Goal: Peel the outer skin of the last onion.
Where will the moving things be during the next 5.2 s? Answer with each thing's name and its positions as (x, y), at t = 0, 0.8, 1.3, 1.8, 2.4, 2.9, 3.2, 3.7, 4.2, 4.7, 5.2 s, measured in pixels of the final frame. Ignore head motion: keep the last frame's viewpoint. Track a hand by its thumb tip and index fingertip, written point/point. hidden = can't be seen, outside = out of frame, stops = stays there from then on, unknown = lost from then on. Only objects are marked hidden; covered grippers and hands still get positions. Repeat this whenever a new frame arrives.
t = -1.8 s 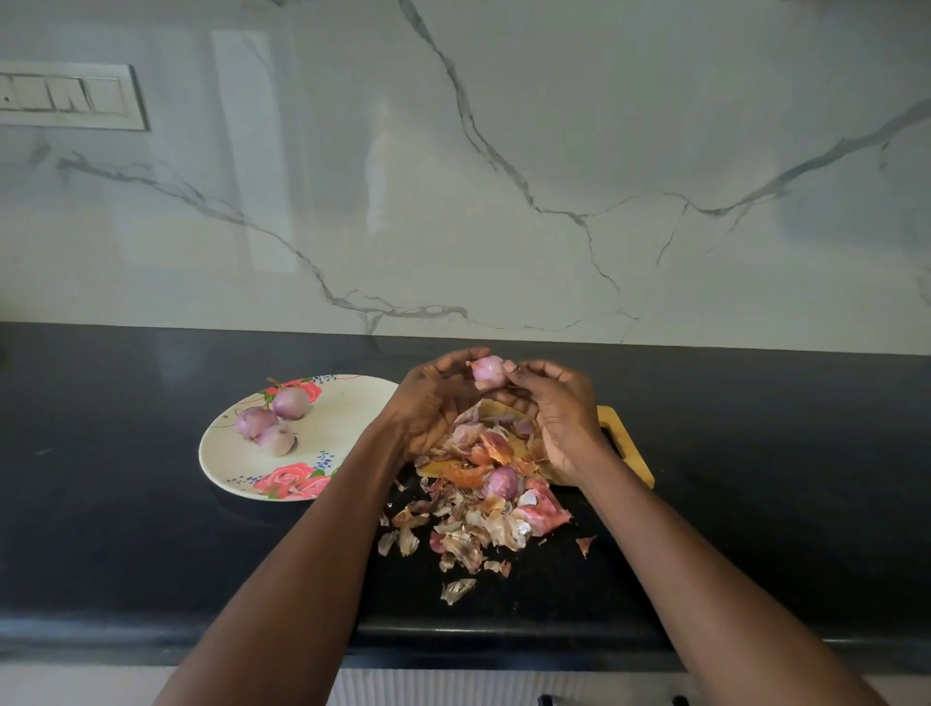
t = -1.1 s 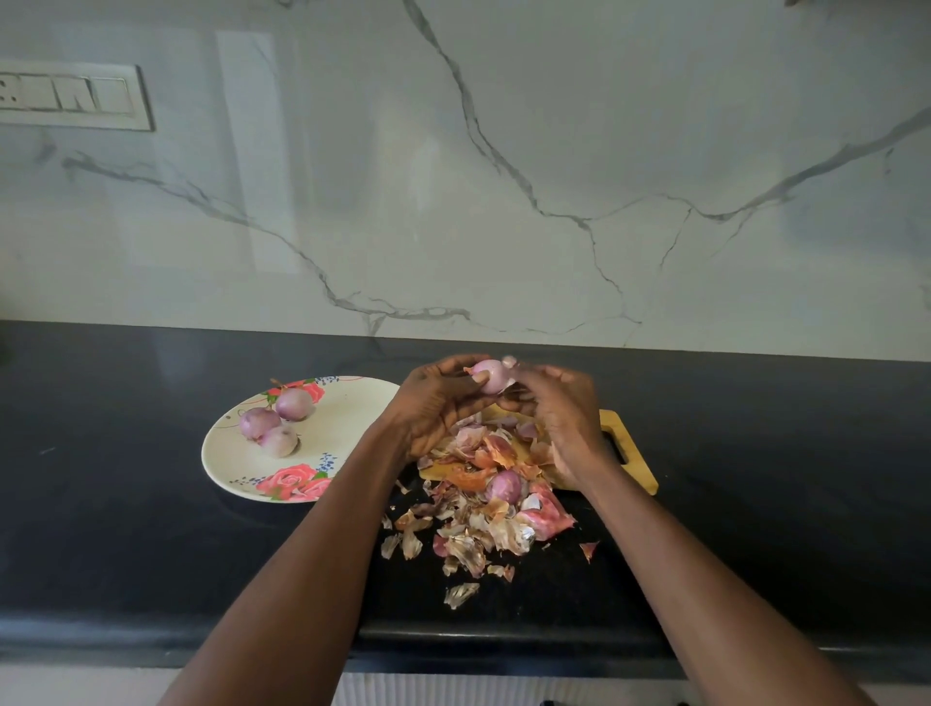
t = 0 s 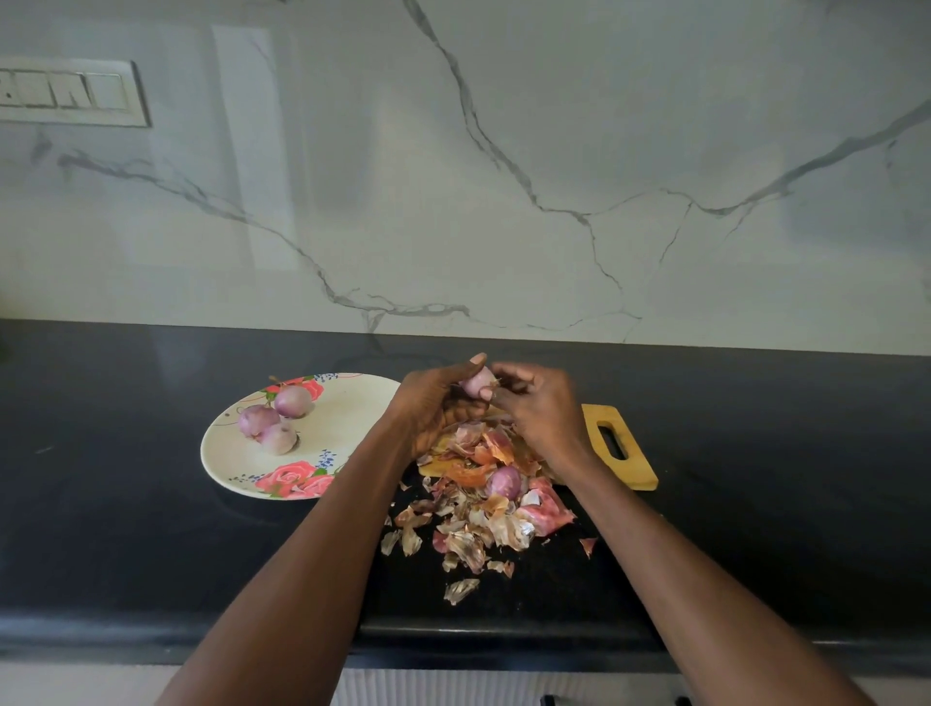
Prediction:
left hand: (483, 363)/(484, 379) (486, 357)/(481, 396) (490, 359)/(483, 401) (461, 361)/(467, 379) (471, 372)/(482, 373) (477, 375)/(488, 372) (468, 369)/(480, 372) (492, 366)/(492, 393) (475, 369)/(481, 396) (481, 360)/(487, 398) (482, 358)/(491, 396)
right hand: (482, 392)/(486, 368) (475, 411)/(486, 391) (477, 410)/(490, 409) (494, 393)/(501, 402) (496, 390)/(499, 390) (506, 375)/(495, 394) (510, 380)/(504, 377) (489, 390)/(504, 408) (509, 378)/(497, 385) (509, 374)/(497, 381) (509, 368)/(499, 376)

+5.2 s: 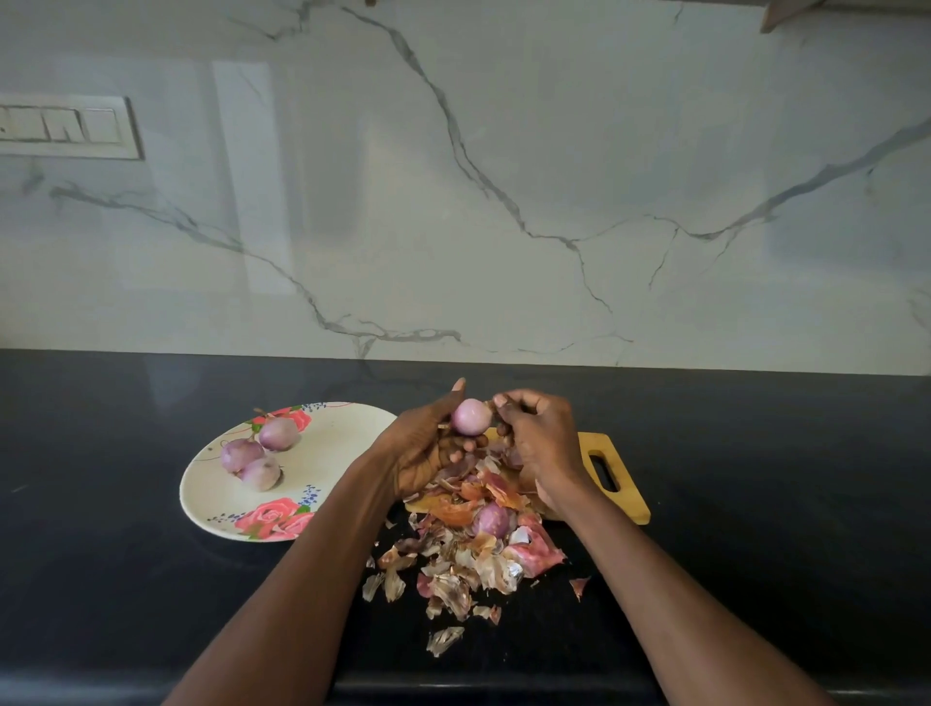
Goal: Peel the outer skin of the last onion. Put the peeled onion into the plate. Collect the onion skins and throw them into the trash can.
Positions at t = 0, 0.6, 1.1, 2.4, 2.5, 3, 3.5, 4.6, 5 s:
small pink onion: (471, 416) (465, 393) (315, 438) (290, 474) stops
wooden cutting board: (535, 475) (535, 475) (535, 475) (526, 470) (523, 470) (522, 470) (541, 475) (519, 414) (524, 419)
left hand: (470, 389)/(480, 427) (462, 378)/(472, 385) (327, 445)/(315, 420) (428, 432)/(423, 441) (431, 425)/(422, 439) (391, 423)/(406, 413) (422, 440)/(425, 461) (402, 396)/(422, 421) (418, 418)/(412, 410)
right hand: (497, 398)/(487, 407) (513, 415)/(499, 396) (466, 415)/(455, 400) (571, 468)/(605, 462) (569, 468)/(600, 462) (576, 470)/(610, 464) (592, 476)/(626, 467) (625, 430)/(617, 420) (630, 430)/(620, 419)

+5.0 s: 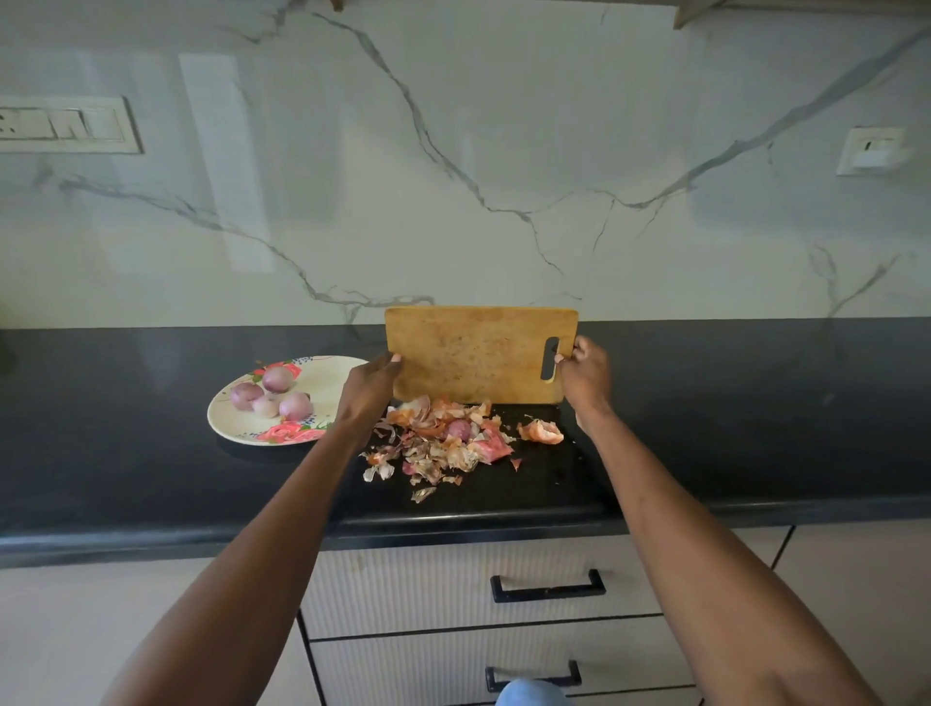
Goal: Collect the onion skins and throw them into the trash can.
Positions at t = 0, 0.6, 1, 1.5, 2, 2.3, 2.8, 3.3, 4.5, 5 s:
wooden cutting board: (480, 355) (609, 349) (634, 403) (633, 412) stops
large bunch of onion skins: (444, 440) (444, 440) (444, 440) (444, 440) (444, 440) (445, 437) (440, 439) (424, 438) (419, 413) (351, 397)
left hand: (398, 356)/(394, 353) (545, 321)/(545, 333) (608, 428)/(583, 400) (617, 440)/(603, 433) (552, 420)/(552, 397) (387, 441)/(353, 427) (409, 402)/(411, 406) (395, 370)/(407, 389) (389, 371)/(409, 396) (253, 397)/(278, 394)
right hand: (559, 360)/(551, 351) (661, 399)/(660, 397) (670, 429)/(674, 429) (668, 455)/(711, 450) (610, 430)/(636, 404) (515, 406)/(537, 410) (445, 413)/(481, 382) (419, 467)/(431, 384) (411, 410)/(421, 424) (333, 360)/(331, 349)

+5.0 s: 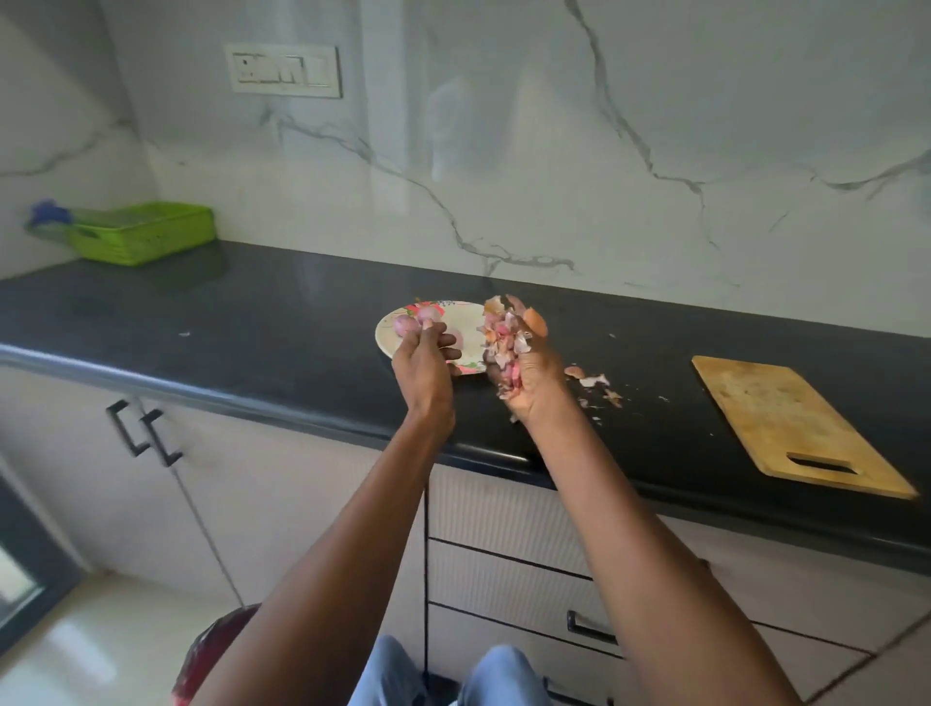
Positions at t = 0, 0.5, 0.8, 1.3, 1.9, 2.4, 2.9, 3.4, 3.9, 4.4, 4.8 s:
large bunch of onion skins: (509, 346) (240, 476) (226, 556) (264, 592) (238, 623) (255, 669) (255, 669) (255, 669) (255, 669) hidden hidden
small bunch of onion skin scraps: (591, 392) (591, 392) (591, 392) (591, 392) (591, 392) (591, 392) (591, 392) (591, 392) (591, 392) (578, 398) (573, 409)
left hand: (430, 330)/(449, 331) (150, 485)/(172, 485) (145, 570)/(168, 568) (265, 636)/(254, 631) outside (216, 665)/(216, 672) (193, 613)/(197, 619) (408, 432)/(415, 421) (573, 412)/(524, 386) (562, 379)/(528, 362) (584, 348)/(566, 354)
right hand: (501, 311)/(499, 300) (223, 454)/(213, 456) (206, 542)/(205, 556) (239, 589)/(247, 593) (219, 632)/(228, 632) (233, 648)/(227, 646) (220, 595)/(212, 601) (465, 403)/(449, 400) (629, 414)/(648, 401) (605, 390)/(622, 374) (599, 370)/(597, 360)

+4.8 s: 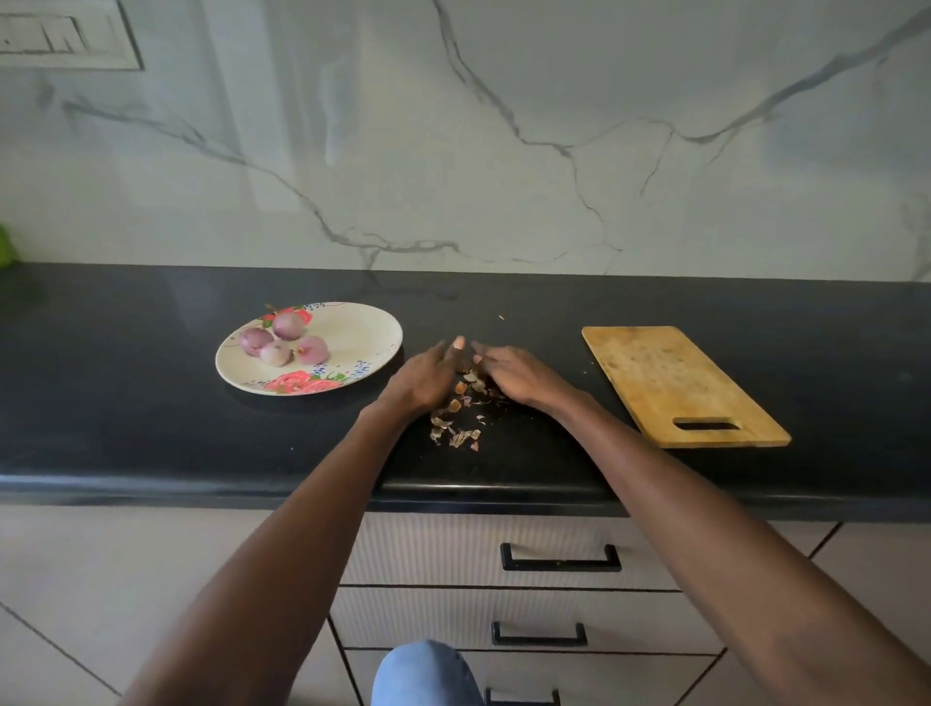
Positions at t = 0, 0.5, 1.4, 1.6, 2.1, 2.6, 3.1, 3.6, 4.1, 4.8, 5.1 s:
small bunch of onion skin scraps: (463, 406) (463, 401) (457, 415) (451, 421) (443, 423) (432, 428) (440, 411) (433, 412) (433, 407) (284, 420) (88, 501)
left hand: (458, 339)/(447, 347) (445, 310)/(436, 322) (411, 340)/(418, 368) (434, 339)/(467, 370) (369, 348)/(384, 351) (348, 351)/(374, 358) (383, 352)/(399, 361) (390, 360)/(408, 373) (375, 366)/(400, 384) (137, 396)/(182, 398) outside
right hand: (481, 360)/(482, 347) (470, 318)/(482, 317) (490, 368)/(491, 383) (456, 366)/(449, 389) (444, 367)/(429, 399) (384, 426)/(400, 381) (415, 402)/(429, 399) (408, 407)/(429, 418) (409, 399)/(437, 414) (258, 397)/(260, 398) (19, 487)/(43, 494)

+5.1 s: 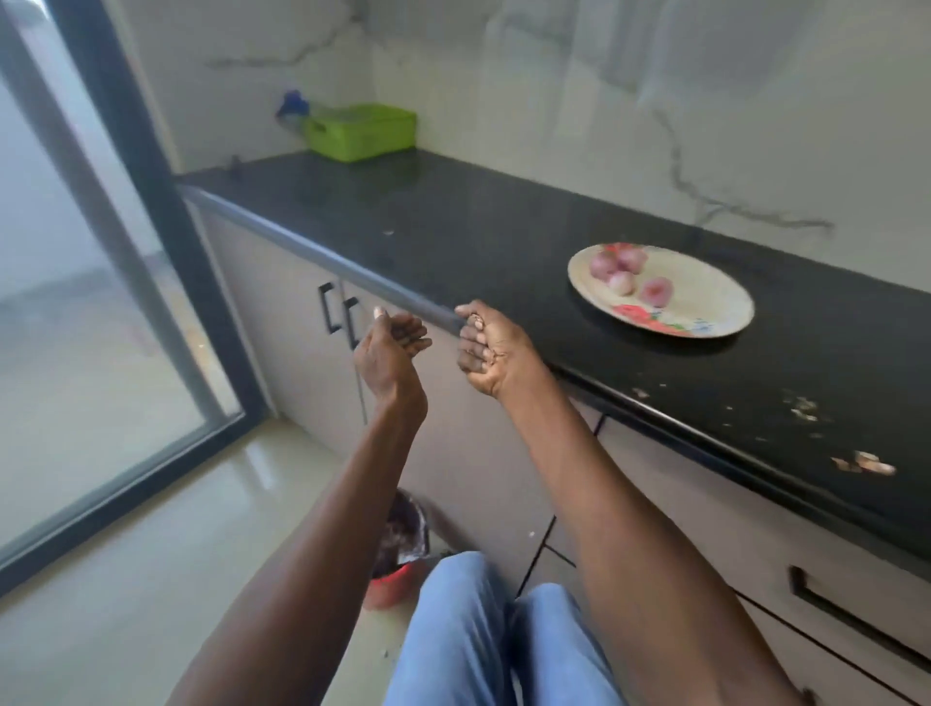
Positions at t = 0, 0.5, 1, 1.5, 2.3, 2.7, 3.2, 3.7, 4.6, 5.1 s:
small bunch of onion skin scraps: (480, 344) (393, 464) (379, 528) hidden hidden hidden hidden hidden hidden hidden
left hand: (382, 312)/(413, 321) (340, 468)/(351, 473) (346, 521)/(356, 528) (354, 529)/(358, 530) (380, 472)/(353, 454) (537, 364)/(536, 346) (776, 410)/(705, 369) (769, 393)/(732, 363) (809, 435)/(820, 403) (813, 438)/(800, 403)
right hand: (459, 315)/(482, 327) (376, 453)/(384, 452) (372, 527)/(369, 528) (365, 505)/(376, 515) (411, 455)/(400, 451) (599, 377)/(581, 354) (903, 471)/outside (878, 435)/(892, 409) (855, 428)/(815, 405) (843, 459)/(834, 416)

